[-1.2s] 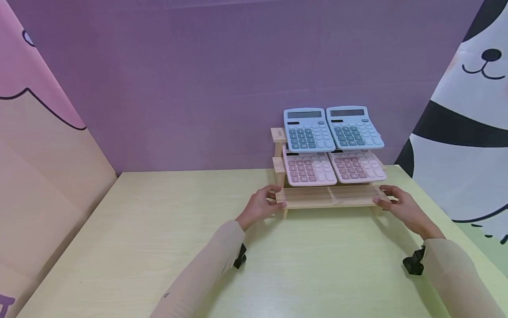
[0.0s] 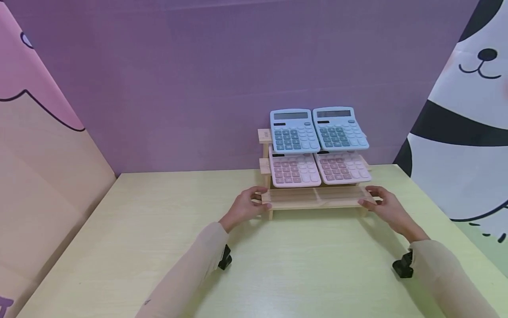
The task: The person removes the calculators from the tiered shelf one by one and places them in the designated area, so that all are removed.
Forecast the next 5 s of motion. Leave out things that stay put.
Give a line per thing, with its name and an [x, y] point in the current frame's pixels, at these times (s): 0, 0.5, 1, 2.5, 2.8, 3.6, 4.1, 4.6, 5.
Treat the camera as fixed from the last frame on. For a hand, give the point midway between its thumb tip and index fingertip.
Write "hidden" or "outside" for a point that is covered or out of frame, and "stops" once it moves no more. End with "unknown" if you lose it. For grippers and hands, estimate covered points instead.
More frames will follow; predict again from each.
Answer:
right hand: [367, 191] [367, 191] [368, 192] [371, 193] [371, 193] [372, 193] [372, 193] [374, 193] [380, 187]

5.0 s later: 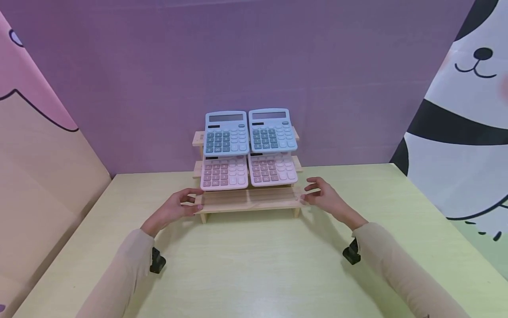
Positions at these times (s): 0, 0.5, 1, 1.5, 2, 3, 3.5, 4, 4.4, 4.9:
light blue calculator: [272, 131] [272, 131] [272, 131] [272, 131] [272, 130] [272, 131] [273, 131] [277, 128] [284, 129] [297, 130]
right hand: [312, 187] [317, 169] [317, 153] [307, 148] [301, 146] [300, 144] [301, 143] [305, 143] [312, 143] [324, 143]

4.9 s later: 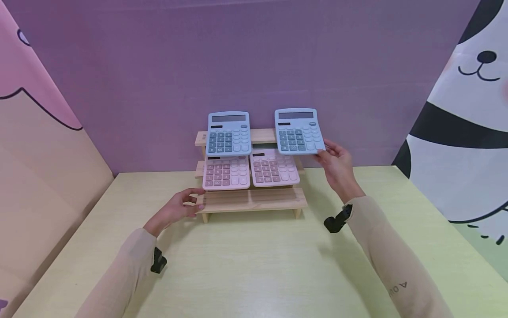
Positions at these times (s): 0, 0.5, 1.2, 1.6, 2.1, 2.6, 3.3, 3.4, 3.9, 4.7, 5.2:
light blue calculator: [299, 132] [310, 133] [324, 135] [328, 141] [328, 152] [325, 162] [322, 172] [323, 173] [323, 175] stops
right hand: [326, 145] [337, 146] [351, 148] [354, 153] [354, 163] [351, 172] [348, 181] [348, 181] [347, 183] stops

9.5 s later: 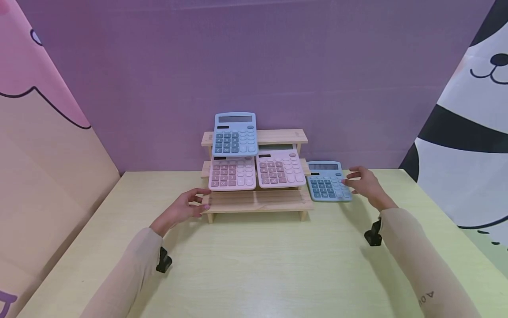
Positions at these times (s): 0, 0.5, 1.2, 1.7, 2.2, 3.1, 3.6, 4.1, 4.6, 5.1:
right hand: [351, 175] [339, 170] [321, 161] [302, 159] [284, 156] [266, 148] stops

